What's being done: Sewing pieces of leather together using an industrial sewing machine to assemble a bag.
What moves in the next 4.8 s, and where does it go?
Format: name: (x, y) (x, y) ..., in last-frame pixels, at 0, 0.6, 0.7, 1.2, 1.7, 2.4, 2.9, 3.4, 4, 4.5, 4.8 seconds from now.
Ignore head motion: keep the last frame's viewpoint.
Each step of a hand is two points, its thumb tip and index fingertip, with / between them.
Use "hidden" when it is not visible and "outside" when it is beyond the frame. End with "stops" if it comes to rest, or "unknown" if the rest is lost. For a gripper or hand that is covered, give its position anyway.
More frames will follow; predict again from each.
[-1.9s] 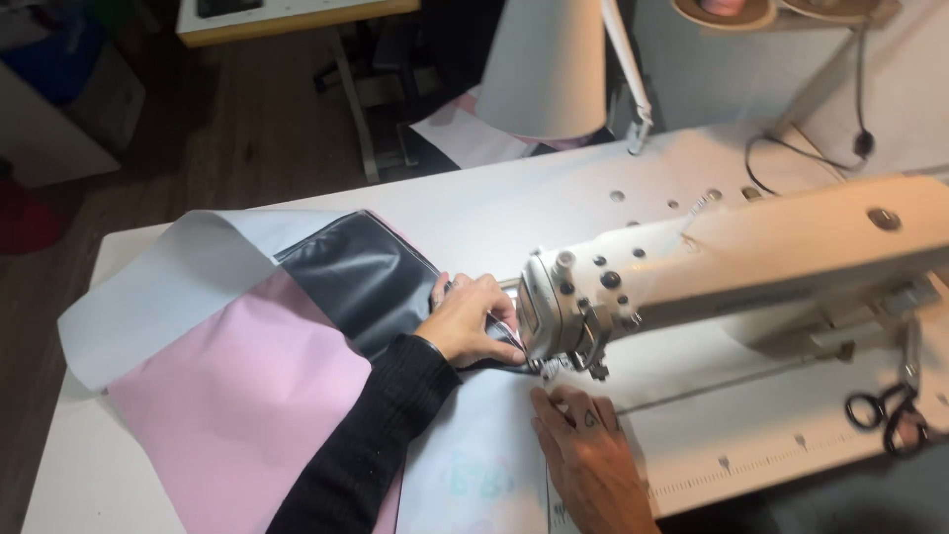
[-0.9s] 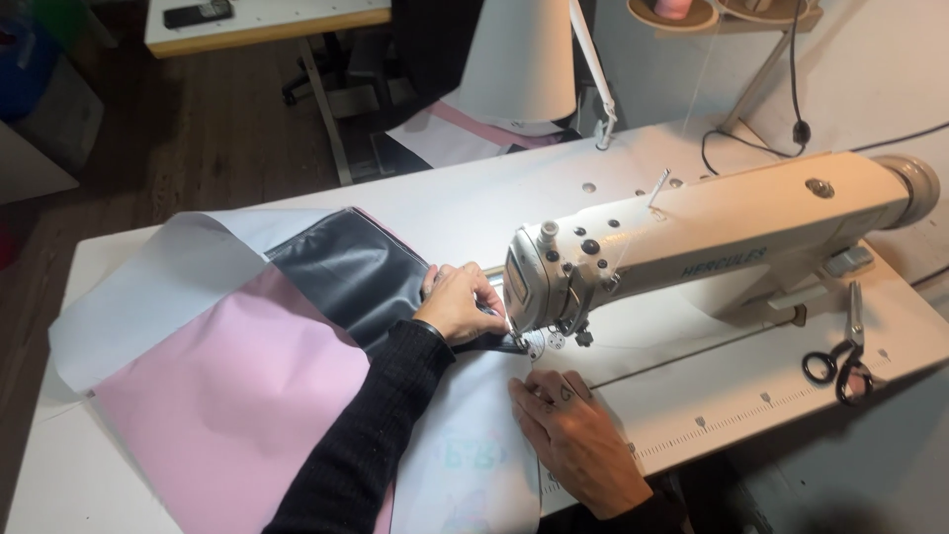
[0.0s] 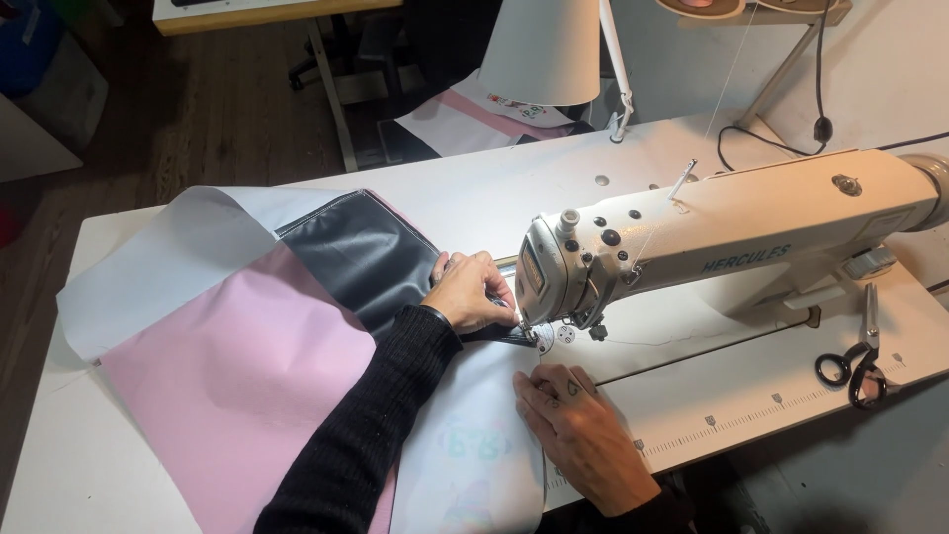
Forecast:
left hand: (515, 324)/(500, 314) (511, 319)/(497, 309) (511, 319)/(496, 308) (510, 316)/(499, 308) (497, 335)/(513, 310) (495, 344)/(518, 312) stops
right hand: (523, 410)/(518, 378) (518, 407)/(511, 376) (520, 408)/(512, 377) (524, 408)/(516, 379) (527, 401)/(522, 373) (772, 323)/(810, 295) (780, 336)/(777, 315) stops

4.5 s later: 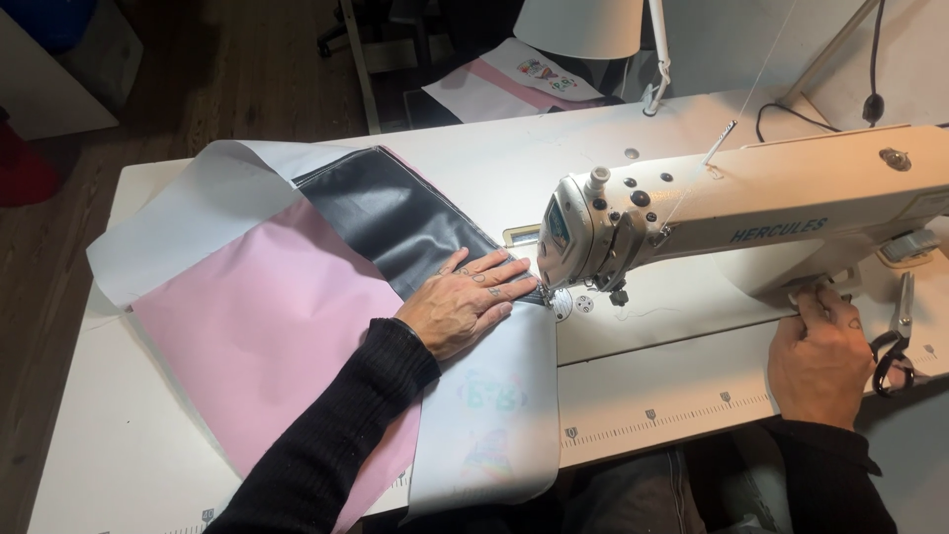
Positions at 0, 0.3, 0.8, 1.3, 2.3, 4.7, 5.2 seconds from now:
pink, black and white leather bag panels: (335, 294) (337, 294) (334, 292) (333, 298) (337, 294) (528, 405) (533, 388)
left hand: (509, 307)/(535, 282) (509, 307)/(536, 282) (508, 306)/(533, 279) (503, 318)/(530, 292) (506, 317)/(534, 292) (566, 432)/(489, 346) (516, 377)/(513, 311)
right hand: (803, 315)/(798, 296) (806, 316)/(800, 297) (809, 314)/(802, 293) (795, 316)/(790, 296) (809, 314)/(833, 281) (740, 351)/(710, 355) unknown

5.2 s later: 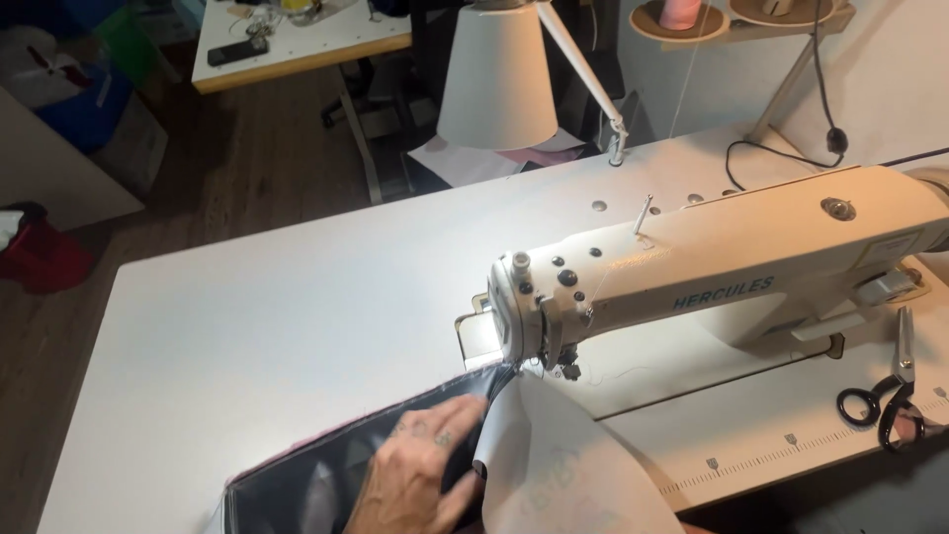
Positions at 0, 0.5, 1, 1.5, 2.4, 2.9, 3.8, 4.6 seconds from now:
pink, black and white leather bag panels: (482, 475) (457, 471) (445, 464) (408, 459) (377, 458) (403, 468) (362, 467) (365, 470)
left hand: (465, 463)/(460, 392) (448, 407)/(474, 387) (462, 419)/(474, 396) (441, 369)/(449, 354) (497, 421)/(505, 377) (431, 385)/(459, 366) (499, 405)/(502, 398) (484, 430)/(507, 377)

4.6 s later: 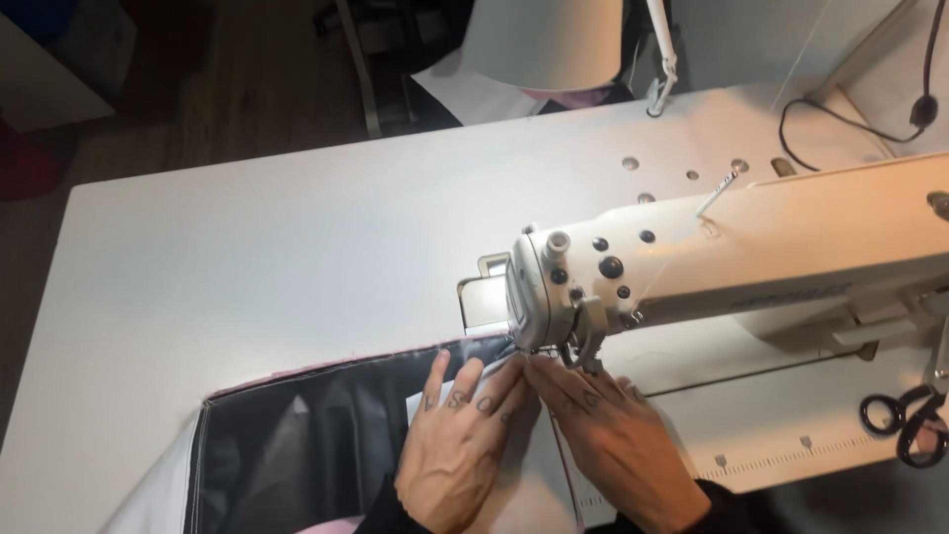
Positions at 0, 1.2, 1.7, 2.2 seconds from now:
pink, black and white leather bag panels: (363, 467) (337, 477) (331, 482) (351, 458)
left hand: (498, 430)/(528, 372) (479, 448)/(523, 404) (400, 411)/(426, 340) (460, 369)/(465, 351)
right hand: (564, 422)/(535, 369) (555, 415)/(535, 351) (553, 410)/(533, 356) (535, 411)/(535, 364)

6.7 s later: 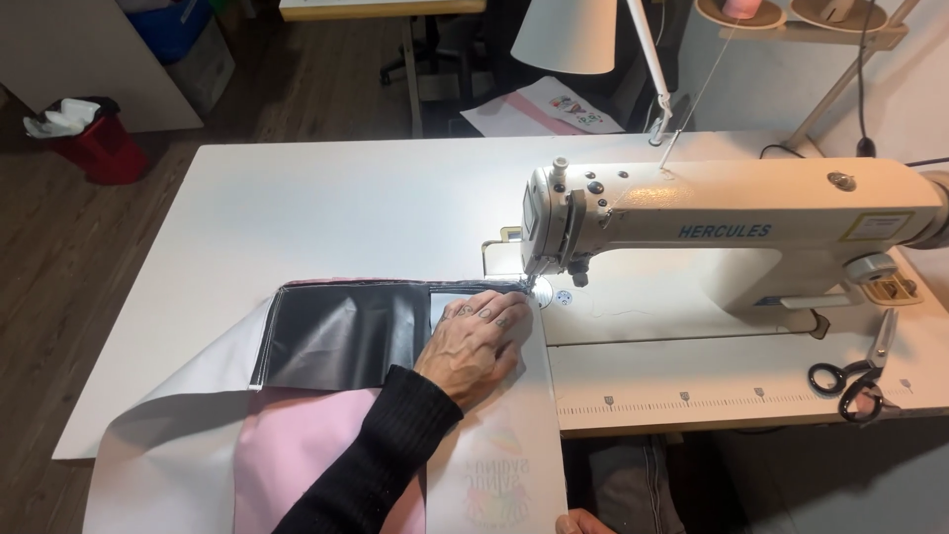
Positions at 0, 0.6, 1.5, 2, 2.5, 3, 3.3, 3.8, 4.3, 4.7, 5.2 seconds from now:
pink, black and white leather bag panels: (348, 415) (348, 414) (342, 388) (340, 378) (339, 370) (347, 364) (350, 344) (362, 297) (366, 283) (360, 277) (362, 265)
left hand: (513, 349)/(521, 310) (511, 350)/(521, 307) (500, 330)/(515, 290) (498, 312)/(512, 276) (499, 302)/(515, 268) (502, 291)/(512, 257) (502, 270)/(512, 239) (503, 235)/(514, 210) (505, 217)/(513, 195) (497, 204)/(507, 179) (534, 373)/(525, 321)

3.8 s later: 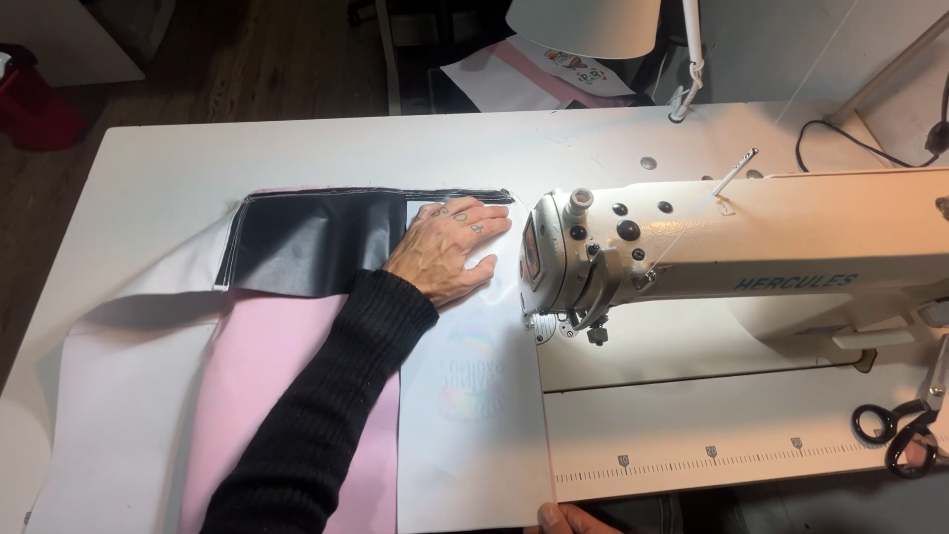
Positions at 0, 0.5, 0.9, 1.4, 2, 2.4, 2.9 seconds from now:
pink, black and white leather bag panels: (314, 349) (321, 323) (317, 307) (308, 316) (310, 335) stops
left hand: (490, 261)/(503, 226) (492, 233)/(502, 202) (482, 220)/(494, 186) (530, 452)/(517, 378) (519, 453)/(520, 439) (522, 442)/(518, 433) (534, 453)/(536, 439)

